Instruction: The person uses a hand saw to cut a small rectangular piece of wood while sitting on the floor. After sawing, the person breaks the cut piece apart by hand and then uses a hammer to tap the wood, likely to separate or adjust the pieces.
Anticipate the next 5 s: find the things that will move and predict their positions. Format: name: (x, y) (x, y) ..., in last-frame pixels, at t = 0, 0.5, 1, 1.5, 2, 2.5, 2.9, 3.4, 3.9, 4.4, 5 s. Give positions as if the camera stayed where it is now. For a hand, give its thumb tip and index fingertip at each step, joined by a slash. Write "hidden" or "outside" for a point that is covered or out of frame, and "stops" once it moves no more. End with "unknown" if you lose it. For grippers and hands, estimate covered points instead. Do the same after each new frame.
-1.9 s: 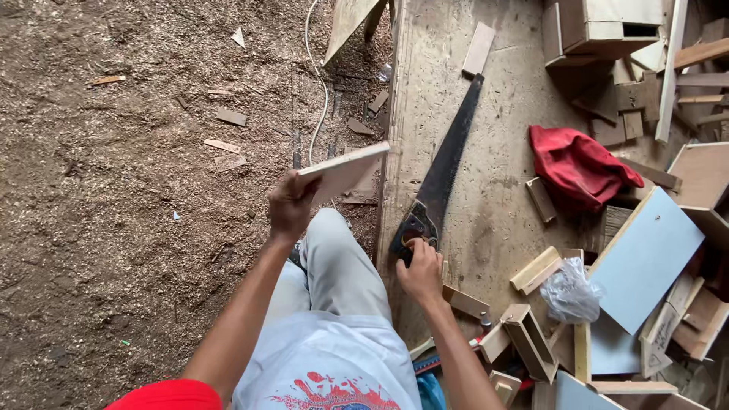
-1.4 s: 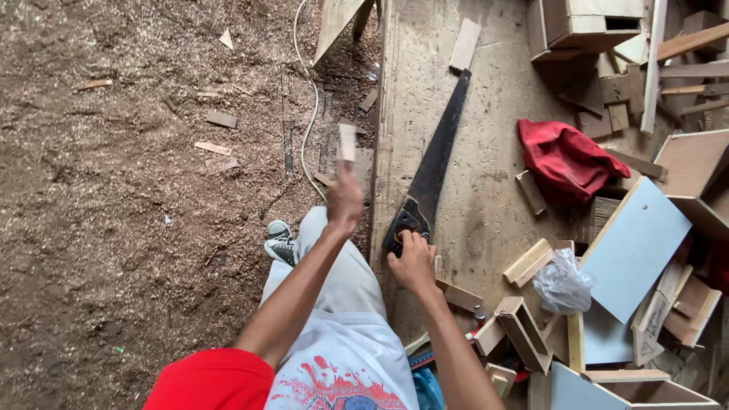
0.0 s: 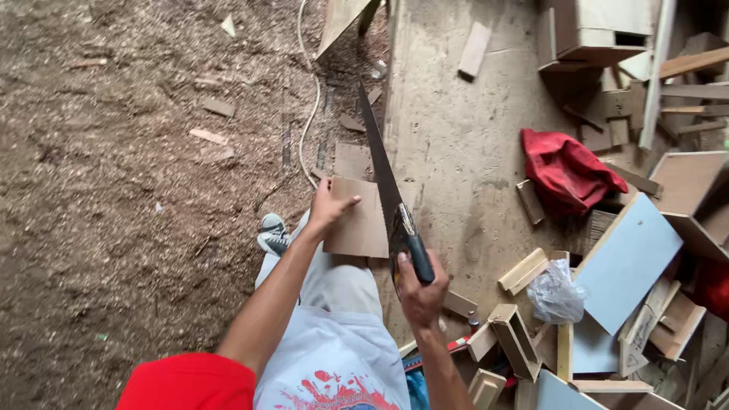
black-handled hand saw: (392, 205) (380, 208) (382, 203) (383, 200) (388, 214) (379, 196) (379, 203) (403, 225) (376, 177) (374, 173) (385, 184)
rectangular plywood board: (364, 219) (364, 220) (367, 214) (365, 210) (372, 208) (369, 209) (368, 208) (368, 203) (366, 203) (365, 200) (371, 210)
left hand: (354, 193)/(339, 180) (349, 200)/(333, 185) (353, 192)/(334, 180) (354, 190)/(334, 176) (356, 188)/(338, 173) (355, 189)/(334, 175) (353, 188)/(331, 174) (352, 180)/(329, 167) (353, 176)/(331, 163) (354, 178)/(335, 164) (355, 183)/(335, 166)
right hand: (402, 251)/(405, 258) (390, 253)/(394, 263) (386, 257)/(411, 254) (394, 250)/(417, 248) (405, 255)/(435, 251) (389, 216)/(408, 210) (398, 220)/(419, 210) (438, 246)/(464, 234) (391, 174)/(405, 170) (384, 181)/(401, 172) (397, 154)/(412, 147)

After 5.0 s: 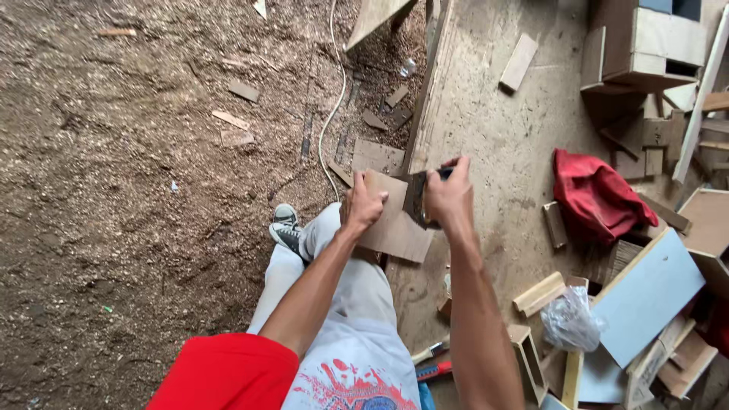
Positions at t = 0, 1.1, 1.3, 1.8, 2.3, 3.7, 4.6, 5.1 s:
black-handled hand saw: (418, 194) (438, 243) (431, 230) (414, 193) (412, 198) (441, 230) (418, 199) (417, 191)
left hand: (385, 187)/(366, 168) (381, 184)/(359, 167) (385, 186)/(363, 169) (383, 183)/(363, 166) (381, 185)/(359, 166) (418, 243)/(386, 181) (389, 205)/(356, 173) (387, 207)/(359, 178)
right hand: (435, 165)/(451, 159) (460, 269)/(486, 261) (456, 252)/(479, 244) (427, 210)/(442, 205) (423, 212)/(438, 206) (462, 243)/(484, 233) (432, 180)/(446, 176) (431, 186)/(443, 182)

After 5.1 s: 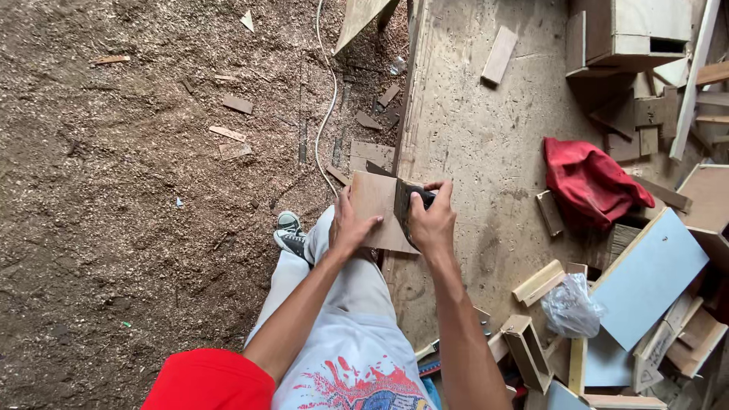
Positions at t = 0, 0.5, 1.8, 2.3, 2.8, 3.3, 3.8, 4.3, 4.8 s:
black-handled hand saw: (403, 199) (405, 194) (404, 201) (403, 201) (401, 196) (418, 209) (422, 254) (411, 189) (399, 184)
rectangular plywood board: (390, 214) (393, 208) (389, 213) (389, 215) (390, 213) (392, 213) (391, 210) (397, 200) (389, 210)
left hand: (379, 216)/(350, 189) (407, 221)/(397, 217) (379, 220)/(351, 198) (382, 220)/(352, 202) (381, 220)/(349, 199) (382, 219)/(350, 194) (380, 219)/(347, 195) (388, 209)/(354, 185) (381, 230)/(349, 208)
right hand: (416, 193)/(428, 188) (418, 193)/(429, 187) (416, 195)/(430, 189) (406, 199)/(415, 201) (415, 194)/(418, 197) (429, 190)/(439, 200) (442, 286)/(462, 278) (422, 200)/(437, 199) (405, 196)/(418, 194)

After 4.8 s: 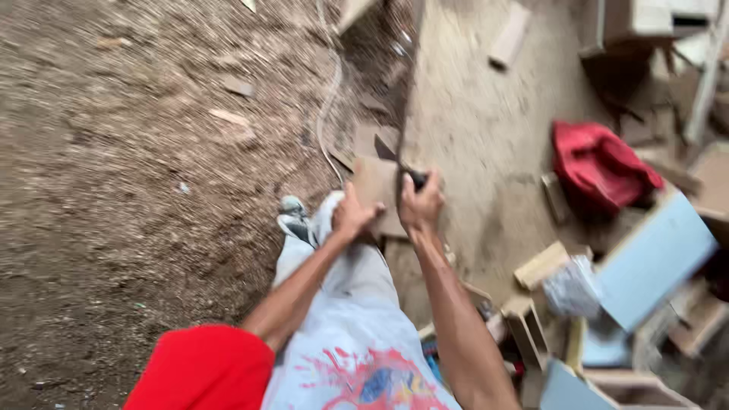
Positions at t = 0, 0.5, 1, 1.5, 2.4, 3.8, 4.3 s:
black-handled hand saw: (401, 173) (406, 173) (435, 267) (436, 242) (409, 191) (445, 276) (408, 219)
left hand: (383, 219)/(352, 196) (385, 203)/(352, 181) (383, 207)/(351, 186) stops
right hand: (407, 186)/(420, 183) (415, 168)/(435, 164) (462, 286)/(479, 273) (463, 250)/(475, 246) (416, 191)/(425, 188) (481, 317)/(472, 326) (419, 242)/(418, 251)

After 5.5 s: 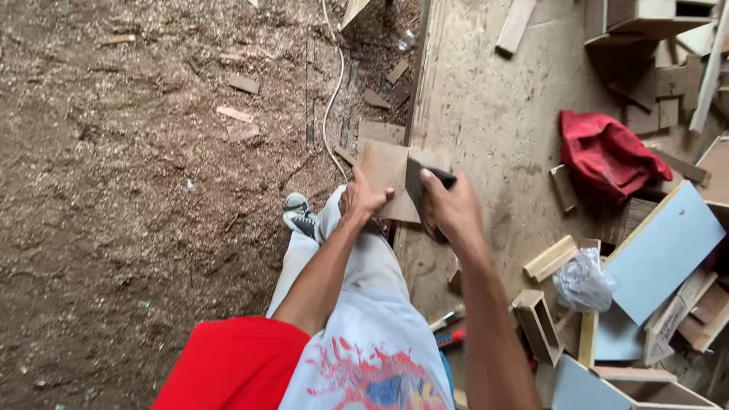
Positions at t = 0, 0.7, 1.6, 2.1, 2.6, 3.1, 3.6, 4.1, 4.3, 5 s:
black-handled hand saw: (417, 182) (451, 237) (417, 166) (470, 237) (431, 200) (415, 165) (466, 254) (457, 268) (498, 252) (472, 255)
left hand: (394, 192)/(358, 171) (396, 189)/(364, 171) (396, 190)/(358, 169) (396, 182)/(362, 162) (389, 181)/(356, 163) (394, 180)/(355, 157) (393, 184)/(343, 153) (398, 182)/(365, 162) (398, 185)/(362, 163) (394, 184)/(354, 157)
right hand: (425, 173)/(431, 195) (483, 254)/(489, 250) (417, 167)/(429, 163) (511, 259)/(524, 246) (452, 205)/(464, 200) (417, 156)/(429, 152) (517, 291)/(529, 277) (502, 277)/(512, 266) (535, 293)/(547, 288) (518, 291)/(529, 283)

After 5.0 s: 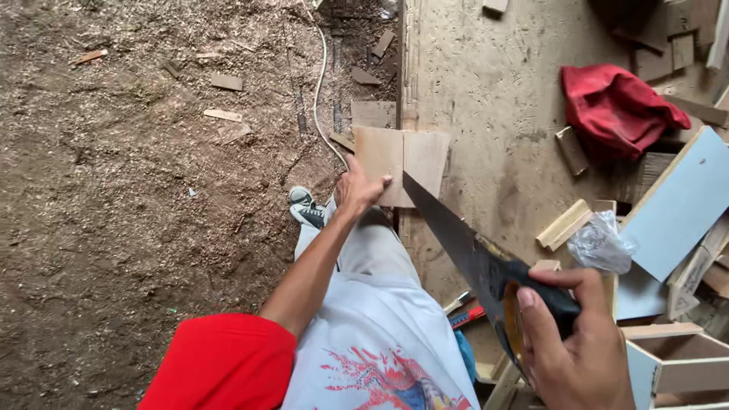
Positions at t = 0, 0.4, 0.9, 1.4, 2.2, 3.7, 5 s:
black-handled hand saw: (473, 256) (429, 188) (425, 202) (444, 204) (415, 198) (426, 187) (426, 163)
rectangular plywood board: (400, 167) (401, 156) (402, 172) (411, 165) (403, 197) (405, 178) (397, 152)
left hand: (389, 175)/(343, 153) (388, 178)/(345, 156) (388, 184)/(345, 159) (392, 176)/(357, 163) (388, 193)/(353, 170) (397, 191)/(352, 167) (378, 149)/(363, 159)
right hand: (524, 292)/(535, 281) (453, 202)/(468, 194) (449, 194)/(464, 186) (462, 203)/(478, 195) (415, 182)/(427, 174) (439, 164)/(448, 161) (448, 141)/(454, 143)

